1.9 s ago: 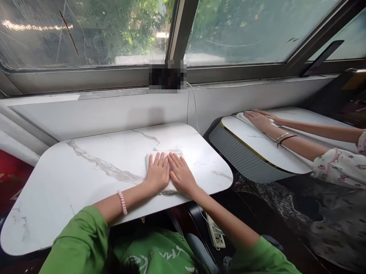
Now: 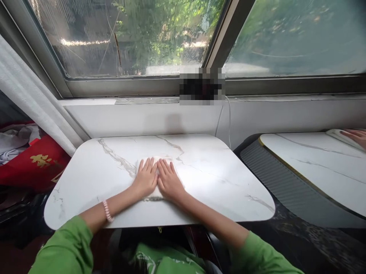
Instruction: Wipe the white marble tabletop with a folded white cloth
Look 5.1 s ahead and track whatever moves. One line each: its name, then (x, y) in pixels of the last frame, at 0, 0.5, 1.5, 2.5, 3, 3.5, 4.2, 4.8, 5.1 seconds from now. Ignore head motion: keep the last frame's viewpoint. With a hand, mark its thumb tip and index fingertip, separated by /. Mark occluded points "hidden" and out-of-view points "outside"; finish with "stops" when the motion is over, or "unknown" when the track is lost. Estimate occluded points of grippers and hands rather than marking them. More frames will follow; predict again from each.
folded white cloth: (153, 180) (146, 189) (133, 165) (113, 160) (109, 158) (78, 202) (91, 165) (98, 150) (92, 161)
left hand: (157, 174)/(158, 163) (147, 181)/(146, 168) (132, 160)/(132, 151) (110, 156)/(113, 148) (107, 154)/(110, 146) (72, 199)/(78, 183) (89, 160)/(93, 153) (95, 146)/(98, 140) (91, 158)/(94, 151)
right hand: (159, 177)/(157, 163) (148, 182)/(145, 168) (134, 161)/(133, 150) (112, 157)/(113, 147) (108, 155)/(110, 145) (72, 202)/(76, 182) (89, 161)/(92, 151) (96, 147)/(99, 139) (93, 158)/(95, 149)

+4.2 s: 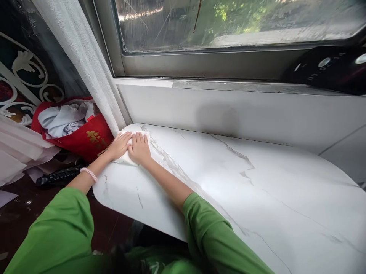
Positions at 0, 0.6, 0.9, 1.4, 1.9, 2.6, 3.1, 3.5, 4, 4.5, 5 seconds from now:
folded white cloth: (131, 148) (138, 134) (132, 144) (119, 193) (144, 161) (164, 142) (172, 198) (180, 199) (192, 145) (199, 169) (220, 219)
left hand: (130, 143)/(134, 136) (136, 129)/(139, 124) (132, 141)/(135, 134) (116, 191)/(120, 174) (141, 157)/(144, 146) (163, 139)/(166, 130) (174, 195)/(175, 177) (183, 193)/(185, 175) (191, 140)/(195, 132) (201, 163)/(203, 151) (232, 217)/(228, 192)
right hand: (130, 145)/(134, 134) (137, 130)/(140, 122) (134, 142)/(136, 132) (117, 192)/(120, 172) (143, 155)/(144, 144) (168, 137)/(165, 129) (177, 193)/(174, 175) (186, 189)/(181, 172) (197, 140)/(194, 131) (205, 163)/(203, 151) (230, 213)/(223, 191)

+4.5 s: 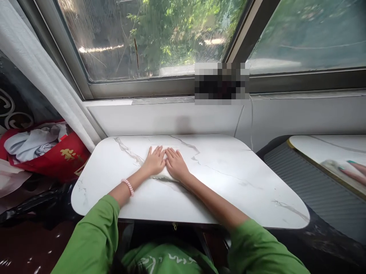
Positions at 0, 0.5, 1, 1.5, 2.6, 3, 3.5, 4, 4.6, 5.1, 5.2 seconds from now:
folded white cloth: (165, 164) (181, 195) (178, 159) (178, 151) (196, 166) (191, 146) (217, 190) (223, 190) (204, 146) (233, 177) (247, 189)
left hand: (164, 159)/(165, 150) (186, 190)/(183, 174) (177, 154)/(178, 146) (178, 147)/(179, 140) (199, 162)/(197, 152) (192, 142)/(192, 136) (221, 184)/(217, 170) (228, 185)/(223, 170) (204, 141)/(205, 135) (237, 174)/(232, 161) (254, 186)/(247, 170)
right hand: (167, 158)/(165, 150) (186, 189)/(180, 174) (180, 153)/(176, 146) (182, 147)/(179, 140) (200, 160)/(196, 151) (195, 142)/(192, 136) (220, 184)/(215, 168) (227, 183)/(220, 168) (207, 142)/(204, 136) (238, 174)/(232, 159) (254, 187)/(250, 169)

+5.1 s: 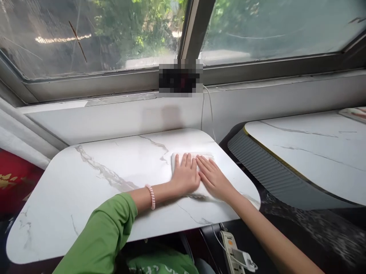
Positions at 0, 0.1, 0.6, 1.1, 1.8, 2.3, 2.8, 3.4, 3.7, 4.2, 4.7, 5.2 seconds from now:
folded white cloth: (196, 177) (207, 188) (215, 178) (194, 142) (205, 166) (208, 192) (186, 160) (172, 141) (173, 153) (176, 194) (162, 173) (151, 148)
left hand: (199, 172)/(194, 159) (213, 184)/(207, 167) (220, 176)/(214, 160) (196, 138)/(194, 131) (208, 162)/(204, 151) (213, 190)/(209, 173) (188, 155)/(188, 145) (173, 137)/(174, 131) (174, 148)/(175, 140) (179, 188)/(180, 174) (164, 167)/(165, 156) (149, 143)/(150, 137)
right hand: (199, 173)/(193, 158) (213, 184)/(208, 168) (220, 174)/(214, 158) (198, 138)/(192, 130) (210, 164)/(202, 150) (214, 190)/(207, 171) (192, 156)/(187, 145) (177, 138)/(174, 130) (177, 149)/(175, 140) (181, 191)/(178, 174) (168, 168)/(164, 156) (153, 144)/(150, 137)

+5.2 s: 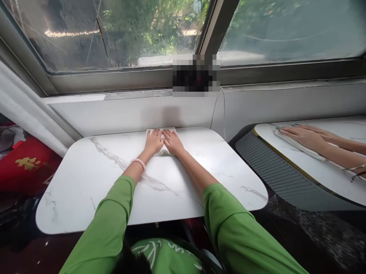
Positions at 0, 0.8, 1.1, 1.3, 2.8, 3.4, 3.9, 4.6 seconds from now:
folded white cloth: (162, 142) (156, 194) (152, 181) (144, 165) (120, 184) (115, 147) (109, 167) (90, 196)
left hand: (161, 137)/(162, 131) (156, 189)/(158, 174) (152, 172)/(152, 162) (143, 158)/(144, 150) (120, 177)/(122, 166) (112, 142)/(114, 136) (104, 165)/(107, 155) (88, 192)/(91, 178)
right hand: (165, 139)/(162, 131) (159, 191)/(156, 172) (153, 174)/(149, 162) (146, 158)/(143, 150) (123, 179)/(122, 164) unknown

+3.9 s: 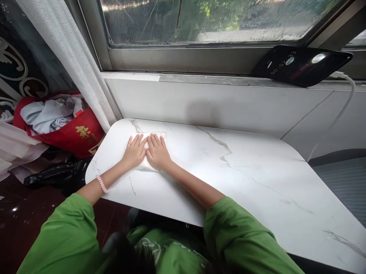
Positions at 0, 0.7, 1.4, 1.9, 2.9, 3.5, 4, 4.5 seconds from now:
folded white cloth: (148, 151) (130, 174) (130, 131) (129, 134) (112, 173) (129, 132) (129, 135) (131, 167)
left hand: (143, 148)/(147, 139) (128, 170)/(131, 158) (130, 127)/(133, 119) (128, 128)/(130, 121) (110, 169)/(112, 155) (129, 127)/(131, 120) (130, 130)/(131, 123) (131, 160)/(132, 147)
right hand: (147, 149)/(148, 137) (121, 196)/(130, 157) (119, 138)/(131, 119) (118, 141)/(130, 120) (94, 193)/(112, 156) (116, 138)/(130, 120) (119, 144)/(131, 123) (121, 183)/(130, 149)

